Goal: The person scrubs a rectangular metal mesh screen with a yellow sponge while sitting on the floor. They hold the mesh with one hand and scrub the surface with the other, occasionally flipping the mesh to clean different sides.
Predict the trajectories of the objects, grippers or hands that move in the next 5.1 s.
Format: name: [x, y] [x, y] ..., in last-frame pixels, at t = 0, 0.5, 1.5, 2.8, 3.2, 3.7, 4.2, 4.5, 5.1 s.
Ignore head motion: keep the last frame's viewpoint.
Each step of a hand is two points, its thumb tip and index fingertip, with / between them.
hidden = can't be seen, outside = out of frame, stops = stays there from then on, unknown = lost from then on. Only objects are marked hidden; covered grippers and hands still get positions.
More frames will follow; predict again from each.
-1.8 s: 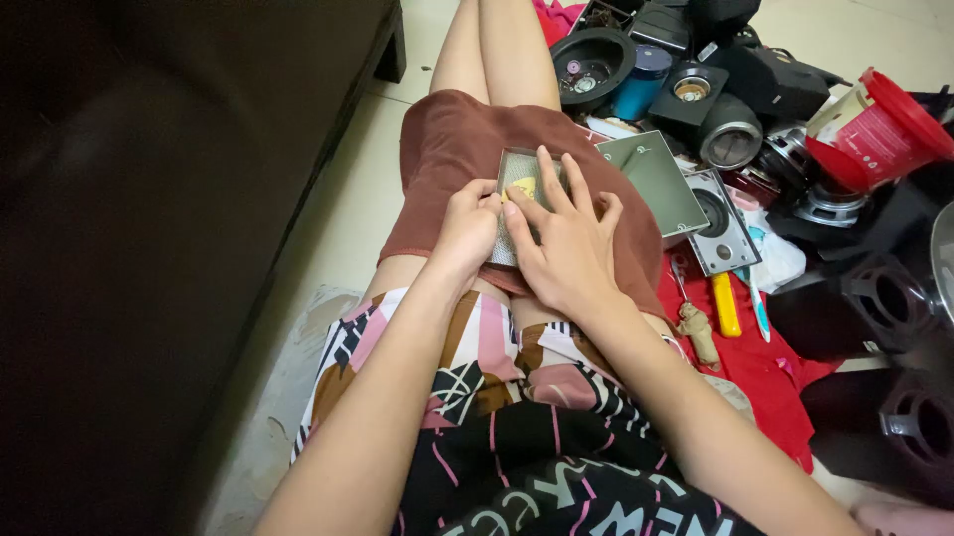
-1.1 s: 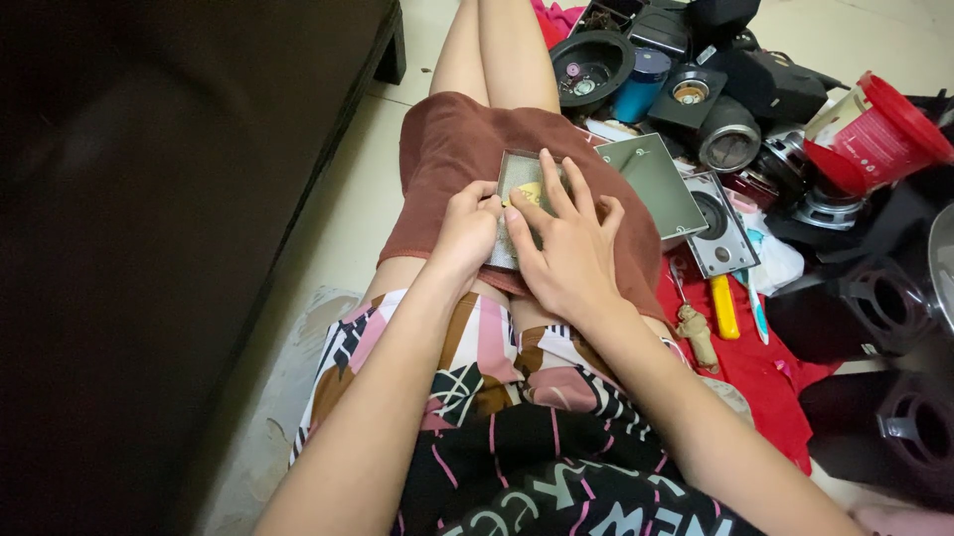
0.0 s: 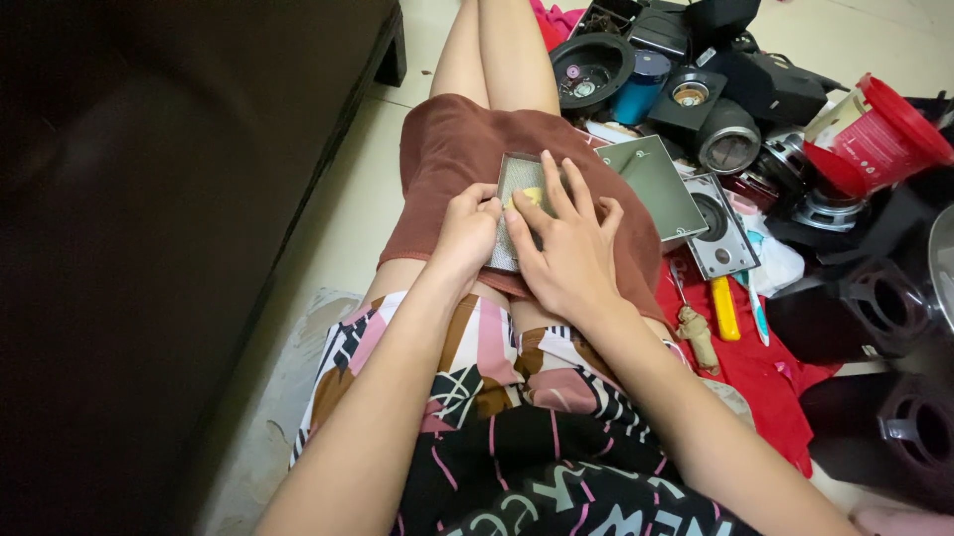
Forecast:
right hand: [510, 215]/[512, 199] [510, 209]/[515, 190] [526, 201]/[541, 191] [528, 206]/[538, 198] [529, 202]/[539, 196] [526, 208]/[533, 205] [532, 205]/[540, 200] stops

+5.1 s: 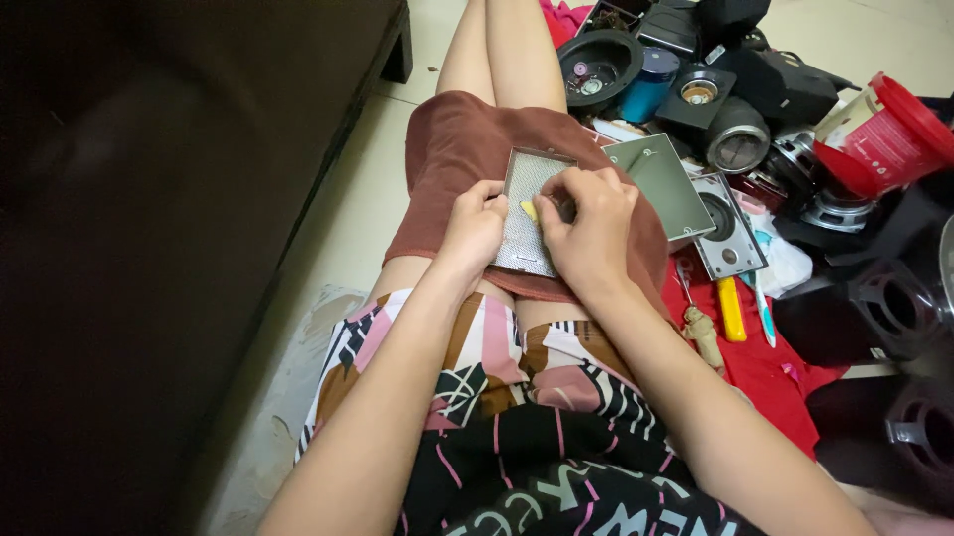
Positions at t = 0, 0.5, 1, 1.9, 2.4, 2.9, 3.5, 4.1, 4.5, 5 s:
small yellow sponge: [532, 210] [527, 215] [529, 216] [527, 216] [535, 212] [530, 213] [527, 212] [516, 238] [516, 226] [543, 172]
right hand: [539, 204]/[545, 196] [534, 207]/[539, 203] [536, 209]/[541, 205] [533, 207]/[540, 204] [539, 204]/[547, 198] [534, 205]/[541, 199] [533, 204]/[541, 198] [516, 223]/[533, 216] [517, 232]/[540, 234] [549, 160]/[559, 171]

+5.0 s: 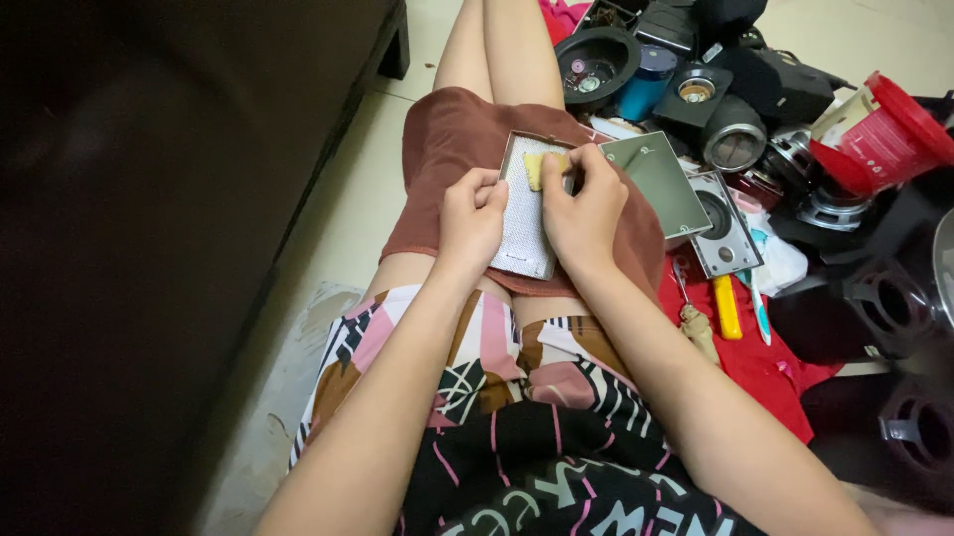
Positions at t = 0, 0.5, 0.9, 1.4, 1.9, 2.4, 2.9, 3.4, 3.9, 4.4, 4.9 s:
rectangular metal mesh screen: [529, 204] [532, 202] [530, 203] [535, 205] [535, 204] [534, 205] [532, 207] [535, 208] [541, 218] [543, 225] [511, 199]
small yellow sponge: [543, 168] [546, 163] [542, 163] [551, 157] [559, 160] [564, 157] [546, 167] [535, 167] [537, 163] [556, 156] [524, 187]
left hand: [502, 187]/[511, 180] [505, 187]/[514, 179] [503, 186]/[514, 179] [510, 188]/[517, 178] [512, 188]/[517, 179] [513, 196]/[515, 180] [513, 196]/[516, 180] [517, 194]/[518, 179] [521, 204]/[524, 189] [529, 212]/[529, 198] [484, 183]/[477, 174]
right hand: [549, 156]/[559, 167] [550, 162]/[560, 162] [550, 161]/[559, 163] [556, 154]/[564, 153] [569, 158]/[575, 157] [574, 154]/[580, 154] [551, 166]/[560, 164] [543, 168]/[548, 161] [534, 165]/[542, 156] [549, 155]/[555, 145] [528, 189]/[540, 182]

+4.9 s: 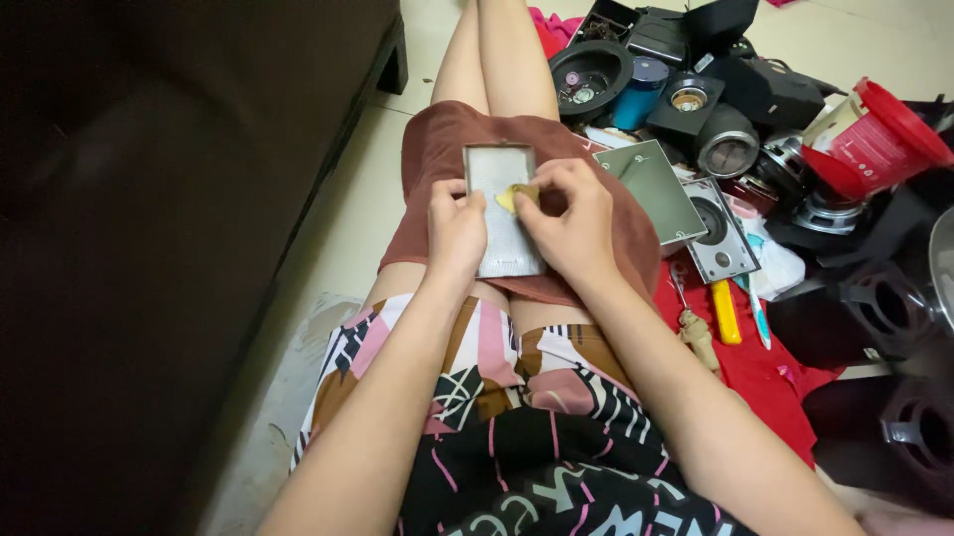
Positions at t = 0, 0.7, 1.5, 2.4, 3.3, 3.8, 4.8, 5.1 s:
rectangular metal mesh screen: [504, 210] [499, 201] [500, 201] [501, 200] [501, 201] [503, 202] [502, 201] [485, 193]
small yellow sponge: [516, 198] [506, 256] [501, 261] [498, 261] [504, 253] [500, 261] [515, 241] [514, 241]
left hand: [477, 195]/[470, 186] [476, 187]/[474, 171] [476, 186]/[474, 168] [479, 186]/[479, 167] [481, 185]/[478, 165] [480, 186]/[479, 167] [480, 186]/[477, 166] [461, 179]/[459, 162]
right hand: [519, 201]/[531, 193] [506, 254]/[512, 248] [501, 259]/[505, 248] [504, 259]/[505, 248] [509, 253]/[510, 242] [504, 261]/[508, 249] [528, 244]/[529, 235] [527, 245]/[533, 238]

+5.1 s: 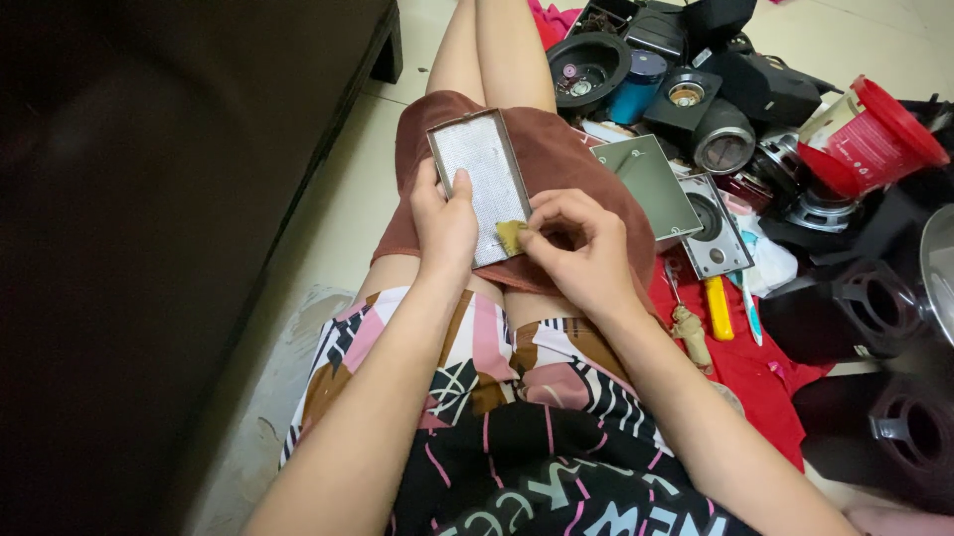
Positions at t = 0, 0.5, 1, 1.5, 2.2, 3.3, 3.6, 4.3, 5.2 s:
small yellow sponge: [511, 235] [521, 233] [527, 224] [529, 221] [533, 224] [521, 217] [522, 215] [526, 211] [532, 207]
right hand: [524, 240]/[530, 233] [536, 242]/[540, 236] [537, 232]/[537, 229] [538, 234]/[539, 227] [538, 237]/[543, 235] [519, 229]/[529, 223] [521, 228]/[532, 221] [531, 219]/[538, 211] [535, 215]/[541, 211]

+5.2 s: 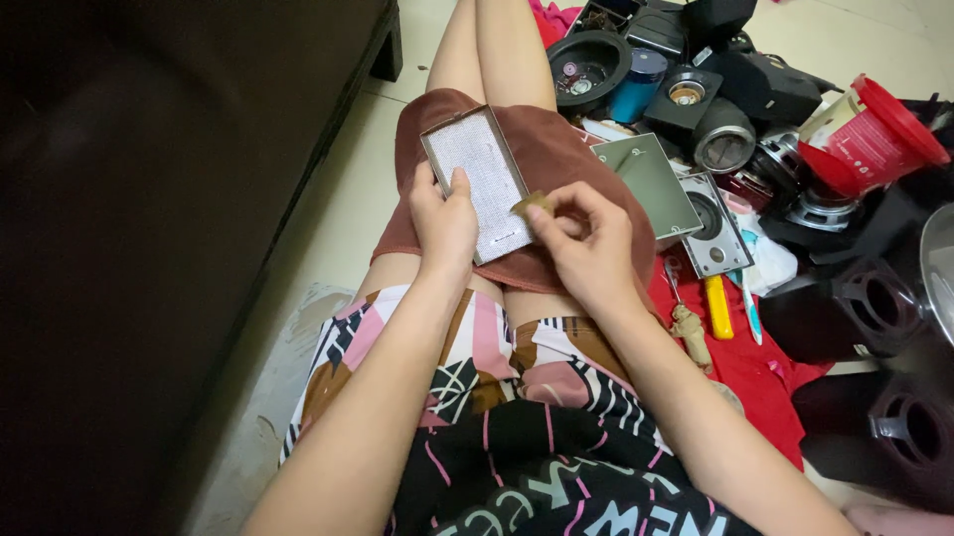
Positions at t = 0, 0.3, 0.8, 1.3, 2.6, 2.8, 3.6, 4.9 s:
rectangular metal mesh screen: [479, 183] [477, 181] [473, 178] [478, 175] [518, 208] [519, 209] [519, 206] [527, 186]
small yellow sponge: [531, 205] [540, 199] [511, 223] [499, 243] [529, 181] [539, 169] [534, 206] [533, 170]
left hand: [455, 170]/[446, 152] [456, 170]/[445, 156] [456, 171]/[433, 161] [465, 166]/[449, 137] [487, 198]/[481, 193] [485, 194]/[483, 190] [484, 195]/[485, 190] [489, 174]/[494, 174]
right hand: [534, 213]/[540, 210] [547, 205]/[551, 201] [513, 228]/[521, 220] [498, 245]/[506, 237] [528, 186]/[545, 184] [535, 176]/[554, 173] [538, 185]/[553, 202] [521, 176]/[536, 161]

